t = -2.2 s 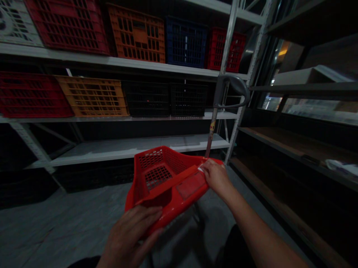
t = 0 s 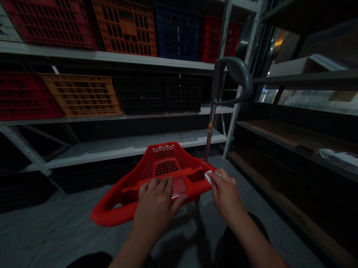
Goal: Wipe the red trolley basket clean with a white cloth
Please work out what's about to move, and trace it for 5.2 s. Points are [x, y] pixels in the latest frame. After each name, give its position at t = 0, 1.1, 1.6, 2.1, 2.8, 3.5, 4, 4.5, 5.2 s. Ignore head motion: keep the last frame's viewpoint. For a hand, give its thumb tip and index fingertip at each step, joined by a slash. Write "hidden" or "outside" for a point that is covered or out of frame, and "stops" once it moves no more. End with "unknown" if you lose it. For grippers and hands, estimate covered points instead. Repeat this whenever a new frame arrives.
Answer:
red shopping trolley: [165, 176] [167, 174] [166, 174] [167, 172] [170, 175] [168, 177] [167, 177] [168, 181] [175, 184]
white cloth: [209, 176] [202, 184] [206, 181] [202, 182] [196, 195] [186, 198] [184, 190] [181, 191] [187, 188]
left hand: [182, 195]/[173, 179] [169, 197]/[162, 178] [167, 200]/[159, 180] [158, 198]/[155, 177] [147, 194]/[149, 172] [178, 205]/[176, 203] [168, 208]/[168, 207] [163, 212]/[163, 209] [153, 214]/[154, 209]
right hand: [210, 181]/[204, 175] [206, 189]/[198, 183] [211, 183]/[202, 180] [205, 183]/[198, 184] [200, 195]/[191, 194] [191, 198]/[183, 194] [185, 188]/[178, 189] [183, 192]/[176, 193] [187, 190]/[181, 190]

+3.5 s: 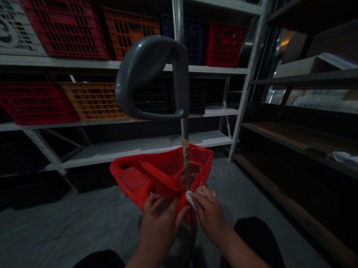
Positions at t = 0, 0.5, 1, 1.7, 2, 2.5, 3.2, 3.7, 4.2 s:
red shopping trolley: [173, 177] [173, 178] [174, 181] [181, 184] [183, 185] [184, 186] [181, 188] [180, 181] [180, 183]
white cloth: [191, 198] [190, 191] [186, 192] [192, 189] [187, 195] [190, 194] [164, 180] [151, 194] [153, 189]
left hand: [183, 205]/[181, 203] [174, 207]/[174, 206] [170, 211]/[170, 208] [159, 212]/[161, 208] [155, 213]/[158, 206] [148, 209]/[150, 199] [156, 197]/[145, 202] [149, 200]/[139, 204] [149, 201]/[140, 203]
right hand: [196, 199]/[188, 195] [190, 189]/[184, 189] [188, 193]/[181, 193] [192, 191]/[186, 190] [189, 196]/[182, 194] [190, 196]/[183, 195] [169, 183]/[162, 184] [153, 196]/[149, 198] [155, 190]/[153, 193]

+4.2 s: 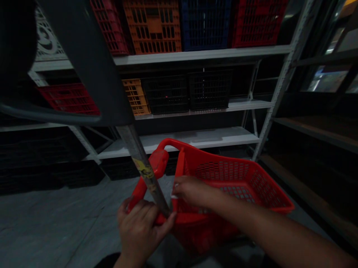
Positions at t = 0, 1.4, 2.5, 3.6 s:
white cloth: [175, 195] [178, 157] [176, 170] [175, 194]
right hand: [177, 197]/[174, 200] [180, 158]/[175, 157] [179, 171]/[177, 172] [179, 202]/[173, 201]

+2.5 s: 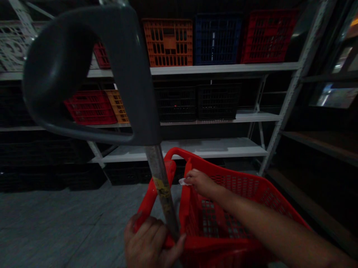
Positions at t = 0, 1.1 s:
red shopping trolley: [215, 211] [222, 218]
white cloth: [183, 182] [183, 210]
right hand: [186, 184]/[184, 185] [187, 220]/[181, 219]

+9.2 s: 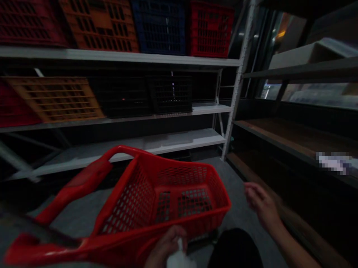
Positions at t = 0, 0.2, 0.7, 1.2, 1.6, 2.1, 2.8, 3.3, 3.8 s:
white cloth: hidden outside outside outside outside outside outside [84, 252] [91, 249]
right hand: [250, 192]/[247, 188] outside outside outside outside [149, 266]/outside outside outside/[76, 251] [97, 261]/[84, 252]

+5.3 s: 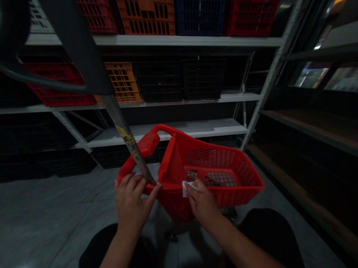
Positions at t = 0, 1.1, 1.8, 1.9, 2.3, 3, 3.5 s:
red shopping trolley: [193, 172] [190, 171] [189, 170] [188, 170] [187, 170] [184, 169] [182, 167]
white cloth: [188, 188] [216, 187] [218, 186] [209, 185] [240, 192] [231, 193] [241, 198]
left hand: [159, 185]/[150, 183] [196, 194]/[198, 184] [187, 181]/[188, 181] [186, 181]/[188, 180] [184, 181]/[185, 181] [179, 179]/[180, 179] [178, 180]/[177, 179]
right hand: [190, 192]/[183, 184] [212, 191]/[207, 184] [219, 191]/[213, 184] [211, 190]/[205, 183] [238, 195]/[231, 188] [230, 198]/[224, 190] [239, 201]/[233, 193]

